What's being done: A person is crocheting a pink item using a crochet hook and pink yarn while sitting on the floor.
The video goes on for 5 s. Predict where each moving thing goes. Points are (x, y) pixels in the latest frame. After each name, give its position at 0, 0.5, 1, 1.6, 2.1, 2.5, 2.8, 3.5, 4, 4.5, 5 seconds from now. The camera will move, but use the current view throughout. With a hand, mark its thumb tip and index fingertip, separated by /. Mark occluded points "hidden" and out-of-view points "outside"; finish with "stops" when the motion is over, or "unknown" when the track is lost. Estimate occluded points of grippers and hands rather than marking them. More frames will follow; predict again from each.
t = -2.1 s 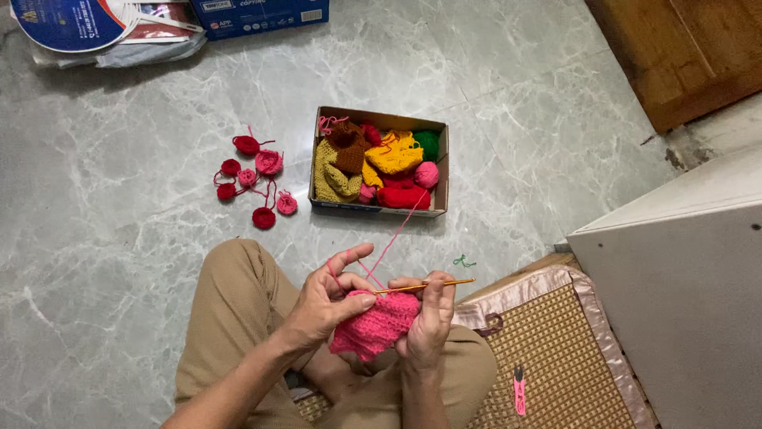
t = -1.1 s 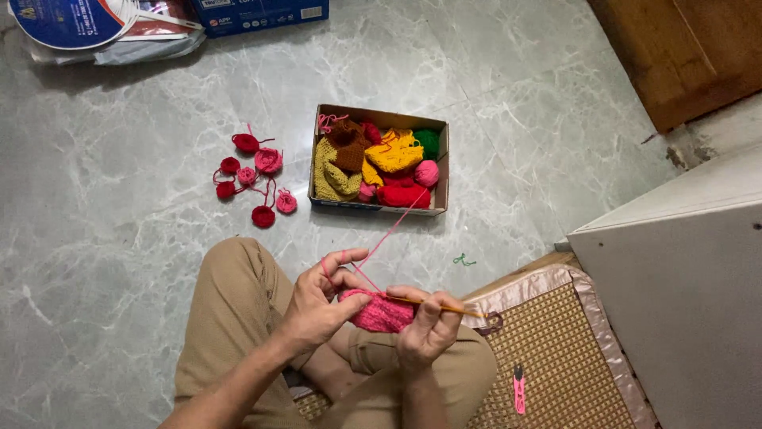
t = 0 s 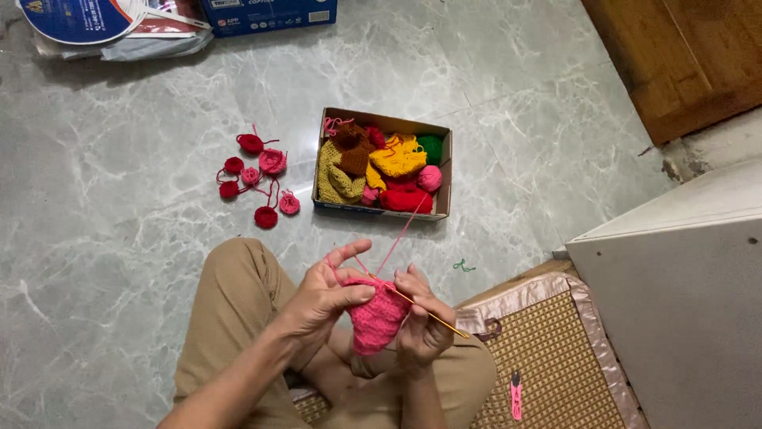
pink crocheted piece: (377, 317) (381, 320) (372, 297) (379, 313) (377, 317) (361, 322) (355, 320) (370, 323) (346, 327) (360, 328) (381, 319)
gold crochet hook: (426, 311) (433, 294) (427, 315) (421, 289) (412, 297) (391, 295) (431, 303) (398, 292) (429, 311) (424, 302) (421, 300)
left hand: (368, 295)/(368, 243) (378, 303)/(372, 243) (365, 294)/(374, 248) (370, 286)/(367, 242) (378, 295)/(369, 243) (374, 298)/(368, 240) (365, 298)/(372, 261) (383, 297)/(353, 231) (359, 301)/(354, 229) (375, 306)/(371, 238) (357, 288)/(358, 264)
right hand: (414, 309)/(417, 300) (443, 296)/(440, 288) (415, 310)/(420, 307) (436, 293)/(433, 290) (412, 302)/(416, 296) (381, 301)/(389, 293) (429, 304)/(431, 297) (387, 292)/(394, 285) (426, 315)/(427, 306) (428, 307)/(427, 298) (436, 300)/(430, 295)

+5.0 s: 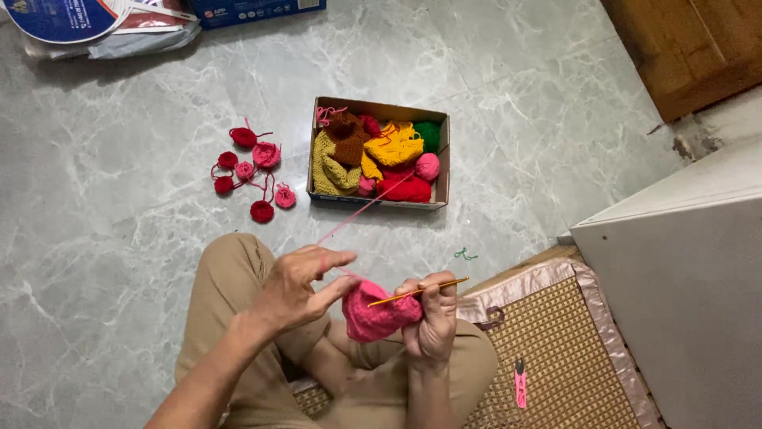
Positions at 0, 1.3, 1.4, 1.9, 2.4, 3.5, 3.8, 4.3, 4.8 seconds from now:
pink crocheted piece: (377, 312) (380, 327) (377, 326) (352, 323) (325, 332) (361, 314) (361, 315) (370, 312) (361, 308)
gold crochet hook: (418, 292) (422, 301) (417, 304) (425, 304) (425, 306) (429, 283) (438, 287) (417, 306) (393, 289)
left hand: (353, 282)/(353, 257) (394, 299)/(348, 220) (394, 300)/(347, 221) (367, 298)/(355, 219) (342, 299)/(369, 235) (373, 299)/(381, 255) (372, 298)/(381, 256) (379, 284)/(376, 249) (367, 282)/(367, 243)
right hand: (432, 292)/(426, 286) (417, 306)/(421, 295) (405, 302)/(411, 291) (425, 311)/(427, 298) (435, 310)/(435, 299) (446, 282)/(434, 275) (452, 287)/(442, 283) (407, 304)/(420, 298) (380, 288)/(387, 283)

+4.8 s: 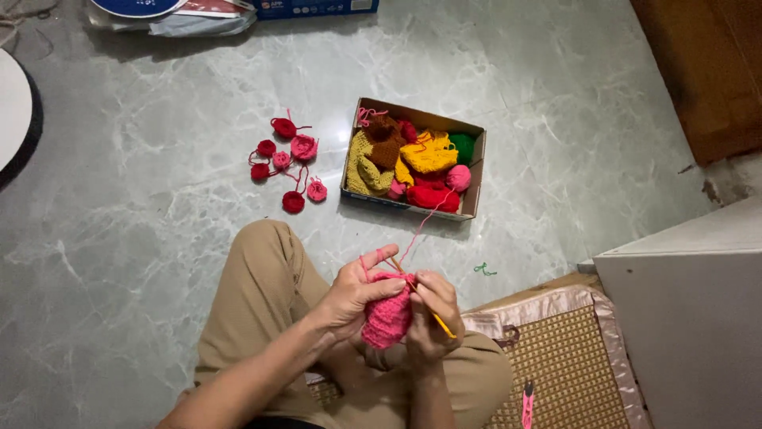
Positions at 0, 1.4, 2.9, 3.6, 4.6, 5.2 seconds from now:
pink crocheted piece: (387, 312) (434, 388) (406, 356) (404, 322) (402, 316) (399, 318)
gold crochet hook: (423, 298) (484, 346) (433, 320) (447, 287) (434, 305) (448, 307)
left hand: (395, 288)/(395, 249) (403, 355)/(383, 349) (383, 285)/(390, 269) (412, 313)/(406, 248) (412, 302)/(403, 245) (408, 295)/(412, 252)
right hand: (410, 296)/(418, 291) (483, 351)/(479, 352) (443, 313)/(437, 311) (459, 291)/(456, 286) (423, 302)/(431, 298) (448, 312)/(450, 303)

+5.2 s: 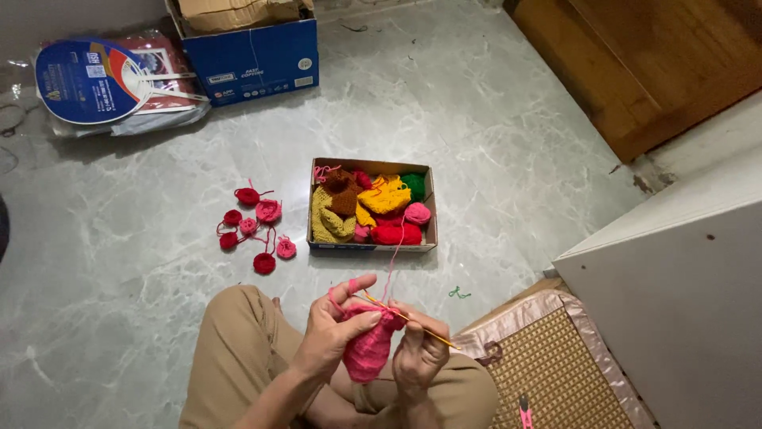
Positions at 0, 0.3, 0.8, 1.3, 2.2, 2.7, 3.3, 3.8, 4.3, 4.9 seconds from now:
pink crocheted piece: (368, 342) (358, 342) (373, 349) (366, 350) (369, 346) (358, 352) (353, 354) (370, 343) (362, 344) (357, 346)
gold crochet hook: (411, 322) (431, 324) (406, 320) (404, 323) (400, 324) (420, 323) (422, 319) (400, 328) (413, 315) (426, 323)
left hand: (373, 319)/(372, 279) (364, 317)/(361, 305) (384, 332)/(346, 265) (373, 324)/(343, 261) (382, 332)/(357, 269) (368, 329)/(354, 267) (366, 331)/(373, 283) (371, 329)/(366, 279) (360, 333)/(363, 286) (358, 333)/(365, 292)
right hand: (411, 327)/(412, 318) (435, 327)/(434, 320) (402, 324)/(403, 317) (405, 328)/(405, 321) (389, 325)/(393, 317) (425, 329)/(423, 317) (435, 321)/(430, 314) (380, 331)/(396, 327) (427, 314)/(416, 309) (429, 324)/(422, 320)

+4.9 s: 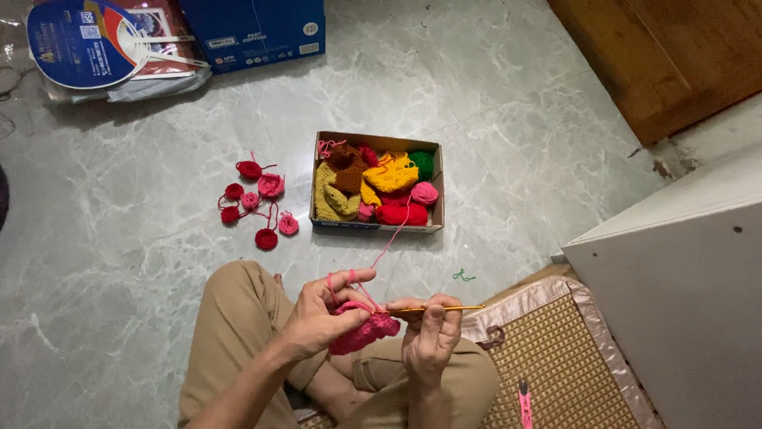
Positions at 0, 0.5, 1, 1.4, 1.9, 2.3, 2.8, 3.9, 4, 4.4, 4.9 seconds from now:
pink crocheted piece: (362, 329) (369, 318) (366, 313) (365, 314) (394, 355) (399, 397) (374, 335) (383, 329) (382, 320) (352, 331) (337, 342)
gold crochet hook: (435, 309) (401, 331) (428, 318) (436, 312) (432, 307) (423, 350) (411, 316) (412, 306) (416, 314) (417, 320) (424, 315)
left hand: (363, 315)/(372, 274) (374, 300)/(368, 266) (364, 298)/(366, 253) (369, 304)/(380, 274) (360, 310)/(352, 312) (359, 367)/(389, 289) (385, 310)/(349, 243) (395, 318)/(380, 271) (390, 317)/(368, 260) (359, 301)/(360, 248) (355, 316)/(374, 272)
right hand: (437, 310)/(430, 305) (388, 319)/(395, 315) (419, 318)/(420, 311) (443, 312)/(440, 307) (440, 307)/(438, 298) (440, 339)/(434, 336) (404, 318)/(407, 309) (405, 308)/(408, 302) (400, 311)/(404, 304) (411, 325)/(415, 317) (436, 319)/(432, 311)

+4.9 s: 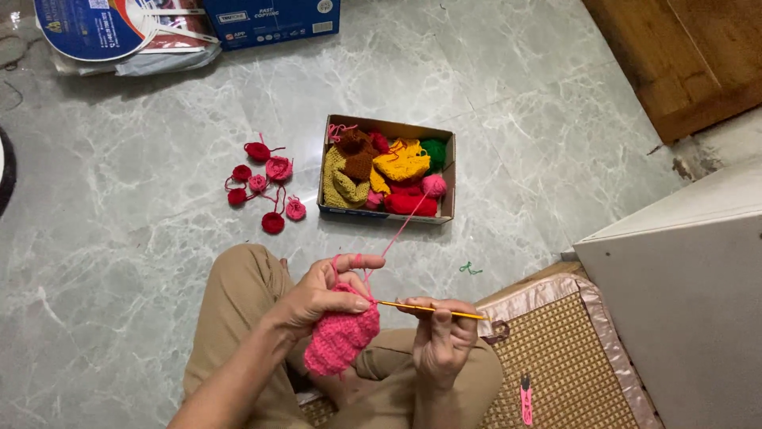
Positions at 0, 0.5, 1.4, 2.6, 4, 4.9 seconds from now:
pink crocheted piece: (342, 332) (362, 330) (341, 338) (370, 323) stops
gold crochet hook: (432, 310) (394, 305) (430, 310) (444, 306) (445, 309) (430, 314)
left hand: (362, 307)/(381, 263) (380, 304)/(373, 244) (353, 306)/(349, 285) (376, 297)/(384, 262) (376, 299)/(383, 284) (372, 294)/(377, 275)
right hand: (444, 314)/(440, 305) (387, 310)/(392, 306) (438, 314)/(433, 306) (456, 312)/(453, 302) (445, 313)/(446, 306) (426, 320)/(430, 308)

